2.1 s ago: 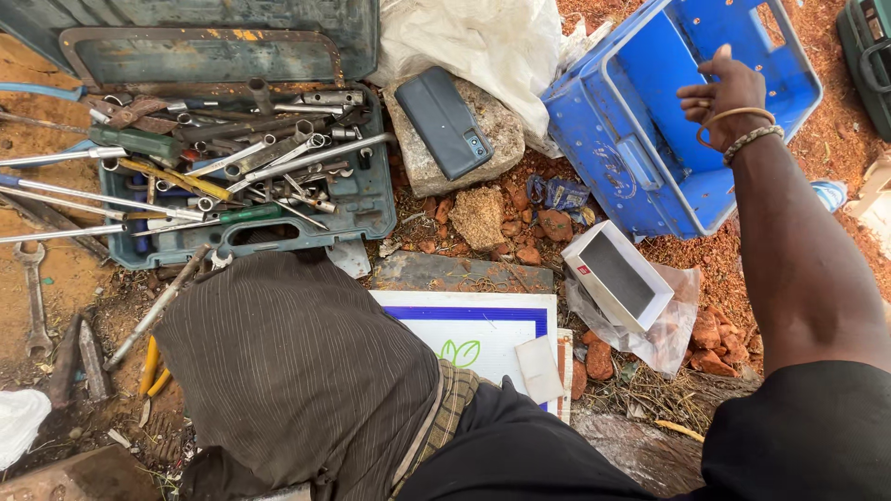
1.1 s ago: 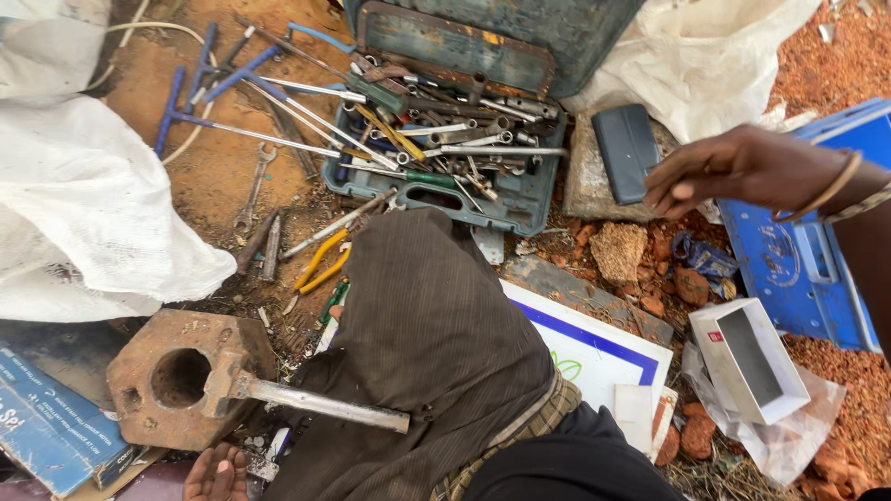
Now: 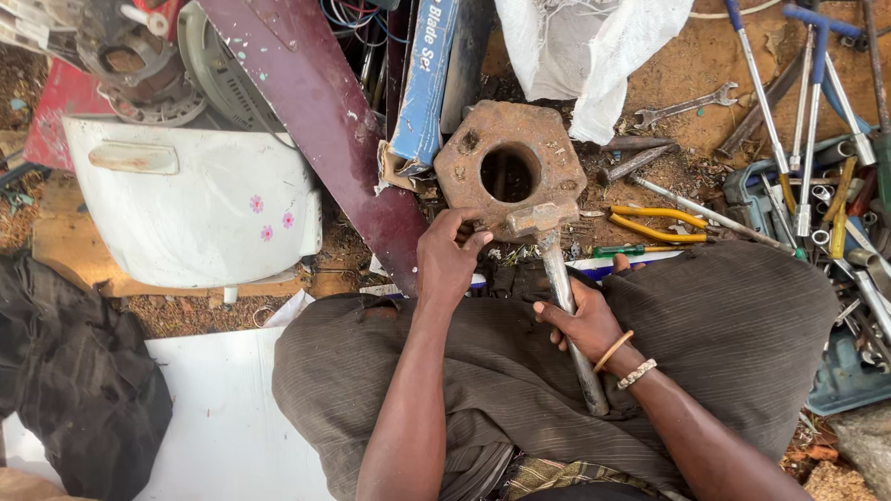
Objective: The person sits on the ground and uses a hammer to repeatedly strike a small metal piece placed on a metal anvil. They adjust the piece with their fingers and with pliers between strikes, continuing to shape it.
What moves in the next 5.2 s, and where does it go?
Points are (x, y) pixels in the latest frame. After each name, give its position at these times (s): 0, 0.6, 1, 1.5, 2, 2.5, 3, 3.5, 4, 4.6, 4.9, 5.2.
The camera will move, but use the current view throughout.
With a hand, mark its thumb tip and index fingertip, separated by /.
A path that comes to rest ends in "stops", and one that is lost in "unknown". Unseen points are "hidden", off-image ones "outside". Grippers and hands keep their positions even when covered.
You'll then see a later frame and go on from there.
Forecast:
steel-handled hammer: (560, 285) (549, 277) (549, 274) (545, 272) (542, 270) (543, 268) (541, 270) (530, 282) (530, 282) (530, 282) (530, 282) (548, 273)
small metal bushing: (469, 227) (471, 218) (475, 209) (476, 204) (478, 204) (483, 207) (478, 196) (528, 238) (521, 248) (480, 207) (477, 199) (484, 211)
left hand: (497, 229)/(485, 203) (481, 218)/(477, 193) (480, 208)/(475, 183) (479, 203)/(474, 181) (481, 203)/(474, 181) (481, 210)/(479, 186) (490, 195)/(488, 169) (518, 256)/(520, 220) (501, 255)/(503, 241) (480, 218)/(468, 183) (473, 207)/(465, 186) (482, 215)/(479, 192)
right hand: (515, 292)/(523, 274) (499, 274)/(496, 270) (498, 273)/(496, 270) (496, 270)/(491, 269) (492, 266)/(488, 268) (497, 269)/(492, 271) (513, 248)/(518, 230) (521, 220)/(518, 213) (505, 241)/(505, 230) (468, 202)/(460, 184) (510, 232)/(539, 193) (527, 264)/(521, 265)

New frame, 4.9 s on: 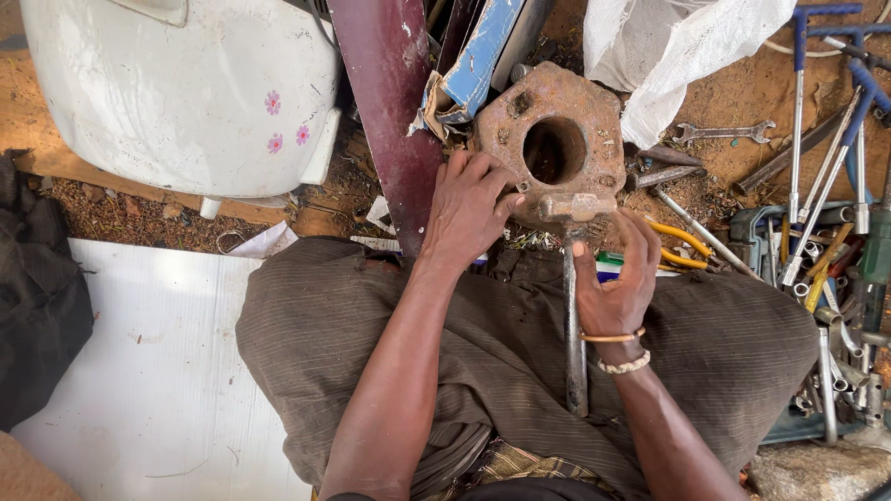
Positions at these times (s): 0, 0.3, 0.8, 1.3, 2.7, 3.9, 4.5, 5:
steel-handled hammer: (572, 281) (585, 282) (576, 273) (587, 277) (606, 294) (603, 280) stops
thick steel chisel: hidden hidden hidden hidden (459, 200) (576, 143) (582, 146) (591, 159)
small metal bushing: (523, 185) (528, 200) (529, 199) (529, 198) (524, 206) stops
left hand: (528, 195)/(525, 169) (533, 206)/(537, 179) (528, 202)/(528, 178) (526, 207)/(529, 183) (480, 229)/(449, 211) (603, 157)/(598, 127) (607, 167)/(602, 133) (604, 181)/(597, 149)
right hand: (569, 232)/(609, 199) (565, 267)/(549, 264) (560, 279)/(575, 239) (566, 287)/(591, 243) (591, 274)/(572, 254) stops

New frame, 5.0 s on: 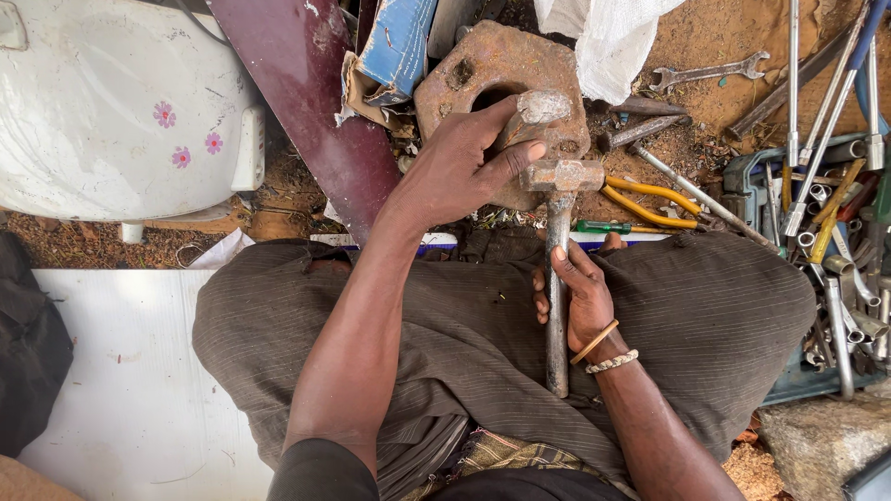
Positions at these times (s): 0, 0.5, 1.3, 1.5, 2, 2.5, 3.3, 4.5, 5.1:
steel-handled hammer: (558, 256) (643, 257) (640, 285) (566, 274) (518, 321) (518, 321) (518, 321) (539, 270) (536, 271)
thick steel chisel: (526, 128) (531, 126) (441, 103) (383, 104) (372, 102) (404, 92) (431, 105) (460, 130) (514, 170)
left hand: (541, 152)/(537, 114) (537, 161)/(525, 112) (471, 123)/(474, 113) (420, 92)/(420, 90) (412, 85)/(411, 98) (436, 86)/(438, 96) (472, 97)/(478, 101) (514, 128)/(517, 138) (555, 158)/(531, 139)
right hand: (559, 248)/(540, 231) (633, 257)/(631, 227) (648, 265)/(645, 211) (566, 256)/(561, 227) (454, 191)/(458, 160) (464, 187)/(458, 142) (474, 189)/(484, 165) (535, 267)/(578, 201) (528, 267)/(581, 204)

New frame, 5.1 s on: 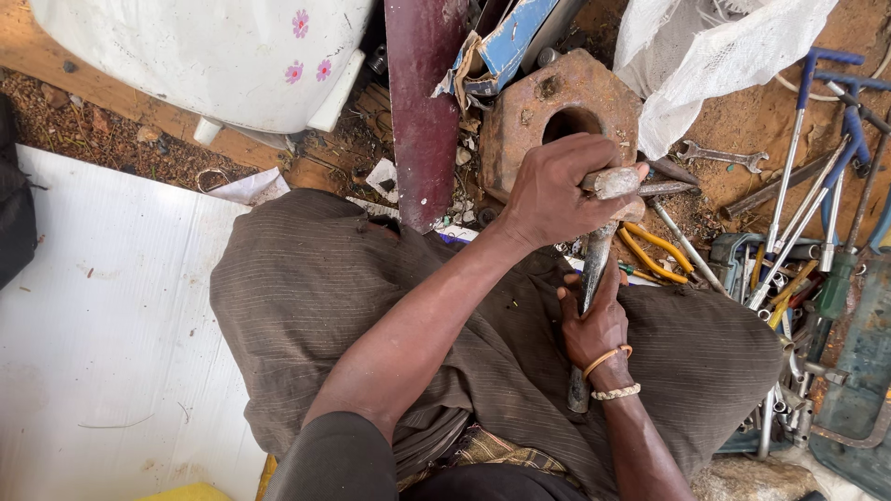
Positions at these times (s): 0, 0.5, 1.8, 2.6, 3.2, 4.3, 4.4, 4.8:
steel-handled hammer: (590, 281) (577, 307) (582, 274) (586, 275) (673, 266) (838, 315) (753, 295) outside
thick steel chisel: (601, 186) (476, 86) (589, 99) (588, 113) (612, 138) (616, 153) (615, 159) (622, 166)
left hand: (645, 185)/(627, 163) (527, 56)/(517, 87) (656, 110)/(643, 124) (658, 126)/(644, 132) (669, 170)/(623, 165) (660, 200)/(622, 187) (664, 204)/(642, 182) (664, 207)/(659, 181)
right hand: (555, 281)/(618, 236) (520, 152)/(534, 126) (558, 282)/(622, 234) (556, 287)/(606, 243) (659, 270)/(663, 252) (813, 372)/(802, 332) (733, 314)/(718, 296) outside

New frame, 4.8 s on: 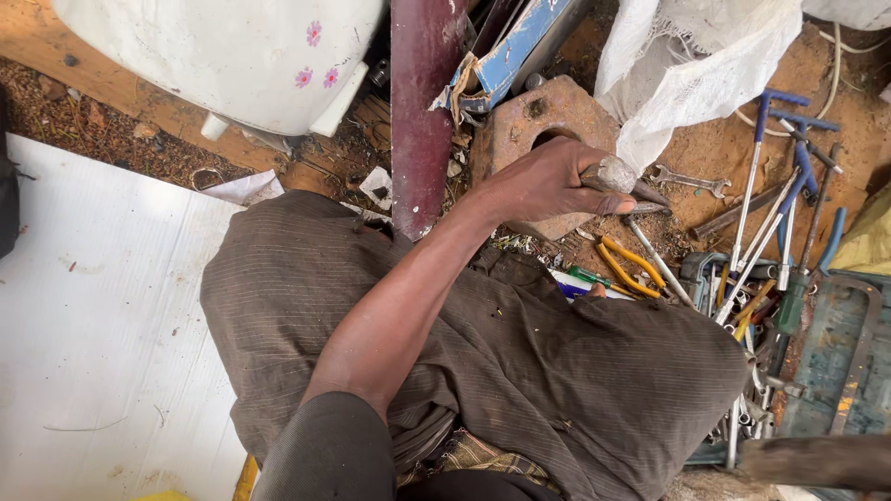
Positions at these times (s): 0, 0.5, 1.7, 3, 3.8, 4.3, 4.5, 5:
steel-handled hammer: (821, 461) (793, 320) hidden (798, 341) (688, 280) (689, 275) (855, 295) (763, 268)
thick steel chisel: (601, 177) (598, 172) (595, 172) (575, 155) (581, 167) (564, 158) (574, 159) (596, 175)
left hand: (638, 214)/(633, 192) (650, 213)/(636, 171) (577, 199)/(595, 157) (579, 187)/(557, 166) (580, 195)/(577, 154) (564, 185)/(563, 161) (572, 191)/(565, 169) (580, 195)/(587, 154)
right hand: outside/(845, 332) (769, 346)/(749, 307) outside/(854, 350) (788, 352)/(753, 318) (686, 286)/(660, 276) (682, 282)/(656, 286) (831, 325)/(796, 300) (757, 309)/(733, 302)

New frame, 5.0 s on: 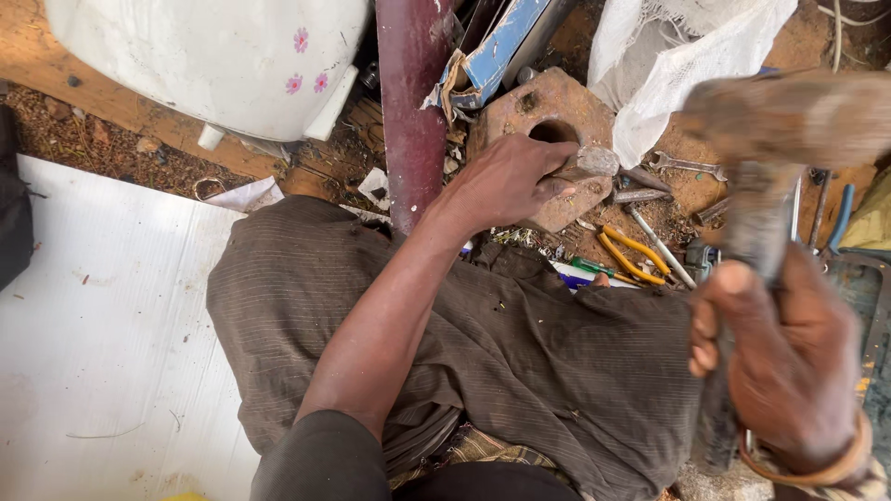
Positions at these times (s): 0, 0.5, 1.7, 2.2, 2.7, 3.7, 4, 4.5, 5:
steel-handled hammer: (749, 250) (715, 278) outside outside (824, 298) (602, 282) (594, 280) stops
thick steel chisel: (582, 166) (585, 170) (588, 170) (588, 171) (592, 174) (561, 132) (497, 141) (493, 150) (489, 159)
small metal bushing: hidden hidden hidden hidden hidden (535, 188) (535, 188) (541, 181) (604, 198)
left hand: (566, 186)/(571, 145) (568, 191)/(572, 173) (569, 193)/(571, 167) (572, 190)/(576, 160) (574, 196)/(579, 160) (572, 158)/(567, 133) (478, 165)/(466, 157) (516, 188)/(530, 175) (583, 209)/(596, 185)
right hand: (743, 292)/(721, 286) (716, 300)/(699, 303) outside/(862, 351) outside/(806, 346) (766, 279)/(708, 290) (615, 258)/(578, 288) (603, 261)/(561, 290) (600, 252)/(613, 247) (598, 220)/(592, 201)

